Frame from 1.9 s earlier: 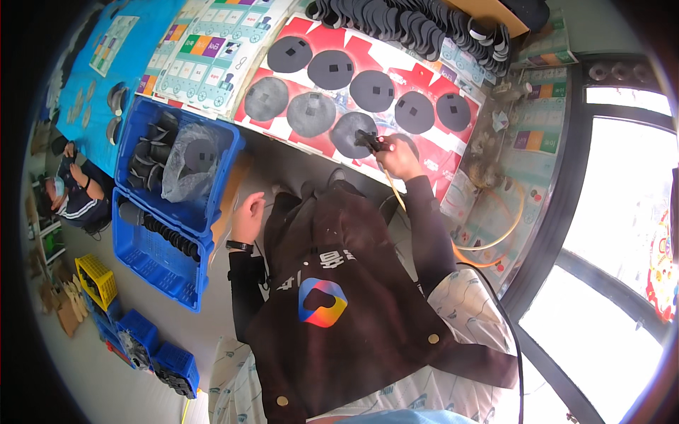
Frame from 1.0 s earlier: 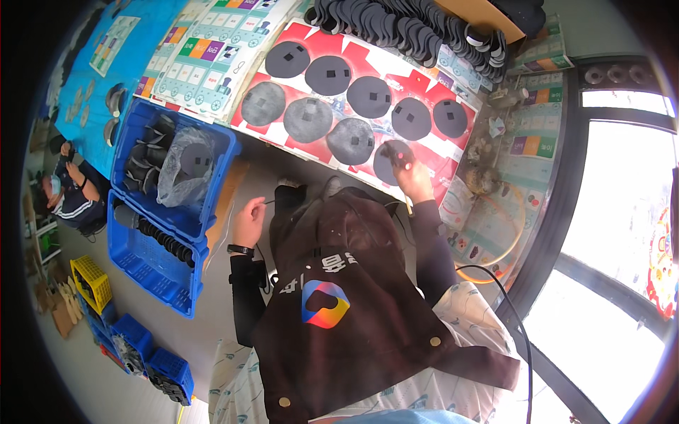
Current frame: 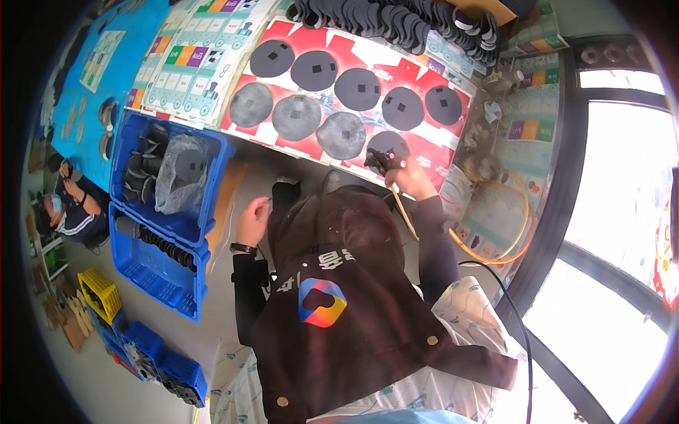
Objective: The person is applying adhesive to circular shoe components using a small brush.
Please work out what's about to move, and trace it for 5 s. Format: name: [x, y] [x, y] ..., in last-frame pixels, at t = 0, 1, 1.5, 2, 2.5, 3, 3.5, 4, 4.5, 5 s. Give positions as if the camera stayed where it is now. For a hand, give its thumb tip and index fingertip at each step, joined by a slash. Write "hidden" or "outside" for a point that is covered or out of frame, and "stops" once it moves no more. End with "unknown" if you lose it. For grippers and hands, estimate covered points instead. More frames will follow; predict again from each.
black spray gun with orange hose: [382, 161] [402, 158] [410, 173] [398, 177] [403, 182] [431, 130] [425, 118] [428, 120] [439, 121] [421, 126]
left hand: [266, 206]/[266, 200] [267, 200]/[266, 193] [268, 202]/[268, 195] [263, 198]/[263, 189] [247, 209]/[248, 200] [238, 204]/[238, 197] [262, 170]/[262, 164] [255, 163]/[256, 157] [251, 164]/[251, 157] [249, 170]/[249, 164]
right hand: [389, 174]/[387, 168] [408, 165]/[405, 163] [419, 180]/[414, 174] [400, 189]/[400, 182] [404, 197]/[403, 193] [432, 138]/[431, 141] [427, 125]/[428, 127] [428, 128]/[426, 129] [439, 127]/[438, 127] [418, 134]/[417, 135]

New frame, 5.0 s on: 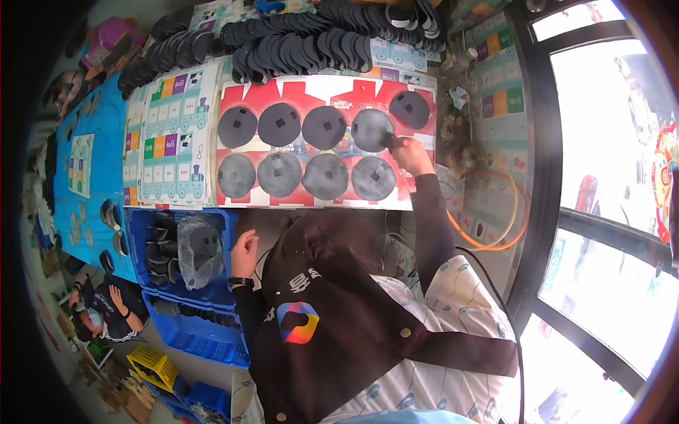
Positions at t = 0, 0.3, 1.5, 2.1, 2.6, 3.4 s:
black spray gun with orange hose: [393, 141] [393, 145] [427, 113] [443, 114] [435, 125] [444, 126]
right hand: [392, 150]/[392, 150] [395, 151]/[396, 151] [428, 124]/[427, 127] [439, 121]/[439, 123] [433, 134]/[431, 139] [442, 131]/[440, 132]

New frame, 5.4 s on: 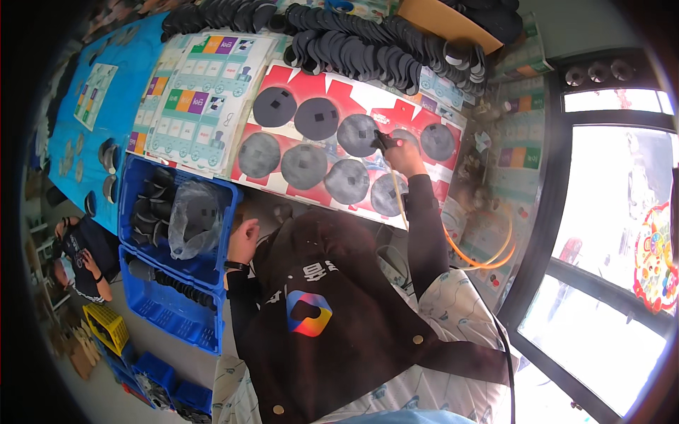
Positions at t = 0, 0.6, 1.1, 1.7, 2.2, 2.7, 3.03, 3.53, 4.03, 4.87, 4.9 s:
black spray gun with orange hose: [383, 142] [386, 137] [378, 150] [373, 149] [342, 123] [325, 120] [339, 105] [349, 110] [325, 120] [343, 124] [339, 123]
left hand: [256, 228]/[255, 221] [257, 226]/[255, 219] [256, 232]/[255, 225] [254, 232]/[253, 226] [227, 238]/[225, 232] [226, 235]/[224, 228] [232, 236]/[229, 230] [233, 237]/[231, 230] [234, 242]/[232, 236] stops
right hand: [391, 146]/[391, 144] [384, 154]/[385, 155] [386, 158]/[388, 161] [376, 163]/[375, 166] [346, 135]/[349, 131] [333, 129]/[337, 129] [343, 113]/[346, 111] [349, 121]/[352, 118] [333, 127]/[336, 127] [348, 130]/[350, 130] [342, 135]/[344, 136]

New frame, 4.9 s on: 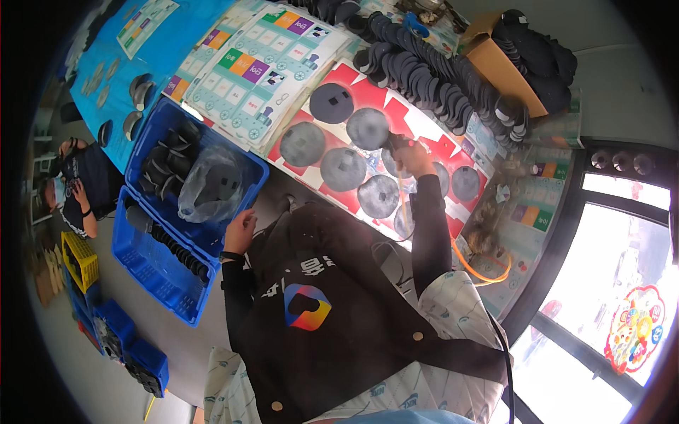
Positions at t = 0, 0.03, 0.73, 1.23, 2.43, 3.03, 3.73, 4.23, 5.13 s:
black spray gun with orange hose: [397, 143] [394, 141] [357, 102] [359, 96] [365, 106] [355, 117] [437, 214] [457, 248] hidden
left hand: [255, 217]/[253, 210] [254, 220]/[252, 212] [250, 235]/[248, 229] [249, 233]/[247, 227] [250, 231]/[248, 225] [250, 231]/[247, 224] [249, 217]/[246, 210] [77, 241]/[76, 223] [114, 327]/[93, 339]
right hand: [400, 151]/[401, 151] [394, 153]/[394, 154] [367, 111]/[367, 105] [362, 105]/[364, 99] [369, 113]/[369, 112] [360, 123]/[362, 112] [430, 226]/[437, 205] [451, 249]/[459, 252] [376, 217]/[378, 206]

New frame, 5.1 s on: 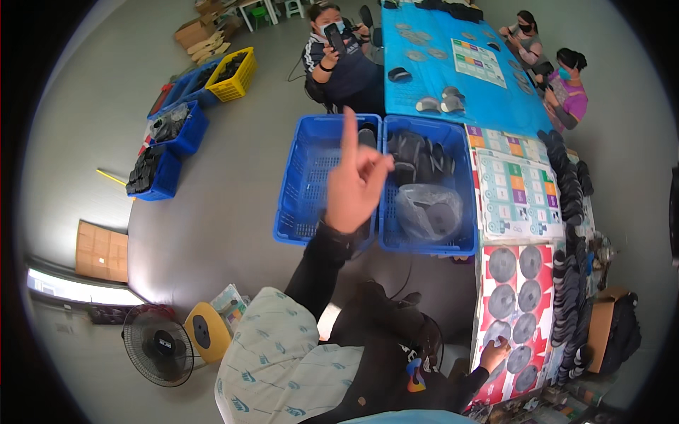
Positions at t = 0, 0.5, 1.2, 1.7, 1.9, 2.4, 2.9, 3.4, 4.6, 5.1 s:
left hand: [384, 160]/[343, 114] [401, 239]/[397, 218] [386, 216]/[358, 193] [361, 245]/[351, 232] [306, 279]/[306, 279] [320, 291]/[318, 295] [315, 284]/[314, 287] [316, 280]/[315, 283] [307, 269]/[307, 273] [351, 269]/[350, 268]
right hand: [493, 343]/[500, 339] [484, 303]/[487, 296] [468, 237]/[470, 212] [447, 241]/[445, 232] [442, 253]/[439, 249] [430, 247]/[429, 246] [427, 243]/[426, 243] [424, 242]/[424, 242] [400, 189]/[417, 153] [460, 257]/[480, 205]

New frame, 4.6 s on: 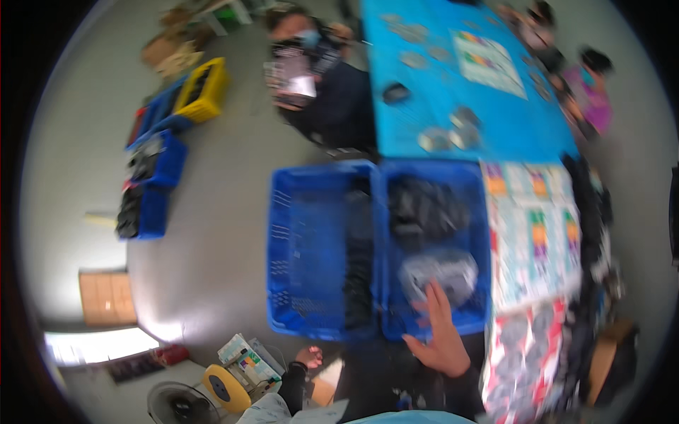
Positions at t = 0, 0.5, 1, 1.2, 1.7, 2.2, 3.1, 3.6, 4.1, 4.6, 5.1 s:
dark gray fabric disc: [512, 332] [512, 332] [512, 332] [512, 332] [512, 332] [512, 332] [512, 332] [512, 332] [513, 328] [509, 325] [542, 256]
dark gray fabric disc: [505, 368] [505, 368] [505, 368] [505, 368] [505, 368] [505, 368] [505, 368] [505, 368] [507, 357] [502, 355] [545, 335]
left hand: [311, 345]/[312, 349] [356, 345]/[355, 343] [470, 339]/[472, 332] [501, 319]/[502, 314] [514, 292]/[527, 256] [604, 380]/[617, 347] [512, 311]/[518, 304] [508, 311]/[512, 305] [512, 307]/[510, 305] [507, 305]/[506, 303] [525, 238]/[519, 237]
right hand: [407, 337]/[431, 285] outside/[492, 406] [476, 384]/[478, 372] [475, 367]/[477, 359] [507, 351]/[532, 354] [530, 375]/[565, 360] [501, 376]/[500, 372] [513, 361]/[518, 356] [515, 356]/[516, 355] [511, 354]/[511, 355] [546, 337]/[544, 336]

